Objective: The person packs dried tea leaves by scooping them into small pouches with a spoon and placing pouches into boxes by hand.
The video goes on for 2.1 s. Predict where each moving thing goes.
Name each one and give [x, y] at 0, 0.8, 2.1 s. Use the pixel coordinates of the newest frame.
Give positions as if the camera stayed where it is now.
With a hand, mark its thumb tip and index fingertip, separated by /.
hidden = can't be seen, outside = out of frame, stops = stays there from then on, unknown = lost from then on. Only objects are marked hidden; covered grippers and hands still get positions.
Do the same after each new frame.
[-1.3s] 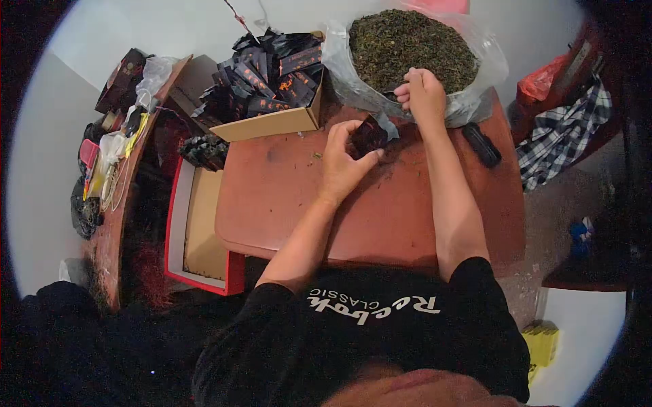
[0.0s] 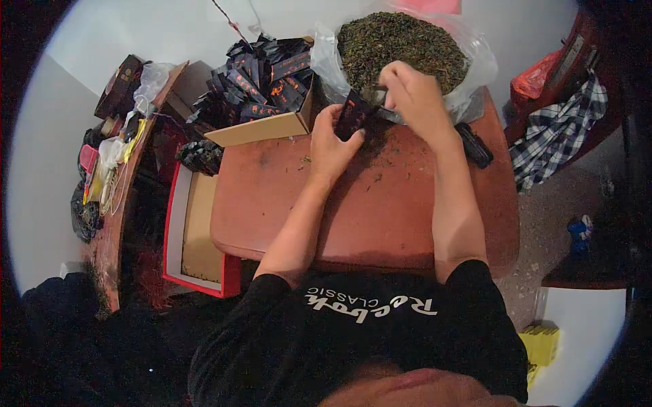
small black tea pouch: [352, 114] [347, 118] [360, 160]
metal spoon: [381, 96] [414, 91] [415, 162]
left hand: [361, 132]/[340, 109] [352, 134]/[335, 114] [344, 153]/[340, 136]
right hand: [387, 75]/[384, 81] [424, 67]/[422, 70] [471, 158]/[483, 145]

